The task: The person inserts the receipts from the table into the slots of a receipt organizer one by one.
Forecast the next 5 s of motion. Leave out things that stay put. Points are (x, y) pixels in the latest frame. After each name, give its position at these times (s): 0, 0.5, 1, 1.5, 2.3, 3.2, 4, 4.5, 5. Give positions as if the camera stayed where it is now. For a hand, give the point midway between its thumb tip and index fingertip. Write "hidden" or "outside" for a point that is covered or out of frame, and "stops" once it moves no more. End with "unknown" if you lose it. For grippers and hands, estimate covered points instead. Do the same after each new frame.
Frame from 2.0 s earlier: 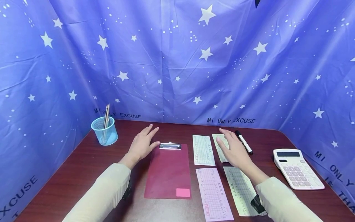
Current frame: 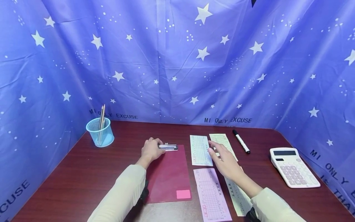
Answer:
dark red clipboard: (168, 173) (169, 173) (168, 172) (170, 173) (170, 173) (171, 173) (175, 168) (174, 173) (173, 171)
right hand: (211, 146) (212, 155) (212, 166) (212, 168) (211, 176) (211, 176) (214, 177) stops

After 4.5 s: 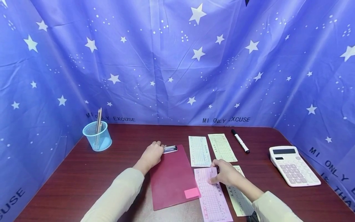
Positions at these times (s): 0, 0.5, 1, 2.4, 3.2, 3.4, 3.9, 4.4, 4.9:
pink receipt: (212, 194) (212, 194) (212, 193) (212, 194) (211, 194) (212, 193) (219, 173) (211, 150) (189, 159)
right hand: (214, 178) (214, 179) (214, 179) (214, 179) (214, 178) (219, 177) (233, 158) (233, 146) (210, 156)

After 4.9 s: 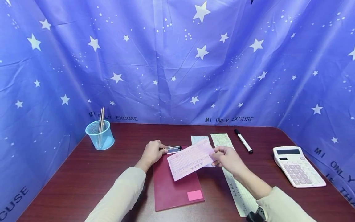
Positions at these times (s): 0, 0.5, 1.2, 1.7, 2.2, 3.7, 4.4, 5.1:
pink receipt: (192, 158) (177, 165) (171, 161) (170, 160) (170, 158) (171, 158) stops
right hand: (213, 156) (197, 164) (191, 163) (191, 162) (189, 159) stops

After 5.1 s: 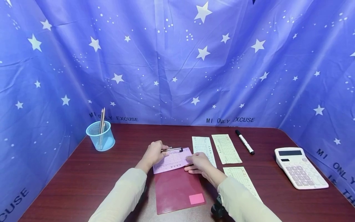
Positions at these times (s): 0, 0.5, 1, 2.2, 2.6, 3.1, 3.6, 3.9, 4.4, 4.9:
long pale yellow receipt: (242, 183) (242, 183) (242, 183) (247, 191) (247, 192) (243, 192) (231, 177) (210, 165) (190, 162) (178, 166)
right hand: (189, 160) (212, 158) (236, 162) (245, 176) (241, 174) (245, 171) (239, 155) (227, 152) (208, 153) (195, 160)

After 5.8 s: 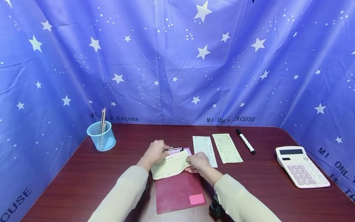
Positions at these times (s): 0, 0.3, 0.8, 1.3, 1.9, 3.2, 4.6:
right hand: (190, 162) (190, 162) (190, 161) (190, 159) (190, 157) (189, 158) (220, 153)

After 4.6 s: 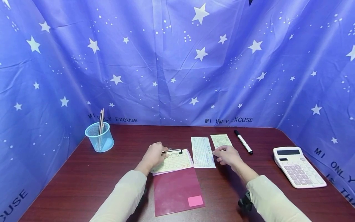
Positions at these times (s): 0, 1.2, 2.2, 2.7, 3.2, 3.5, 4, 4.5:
dark red clipboard: (177, 181) (177, 181) (177, 181) (177, 181) (177, 181) (178, 189) (177, 183) (177, 182)
pale yellow receipt: (222, 141) (225, 149) (228, 141) (220, 139) (193, 161) (180, 169) (172, 166) (170, 163)
right hand: (217, 154) (235, 160) (244, 144) (239, 137) (209, 149) (195, 157) (189, 158) (188, 157)

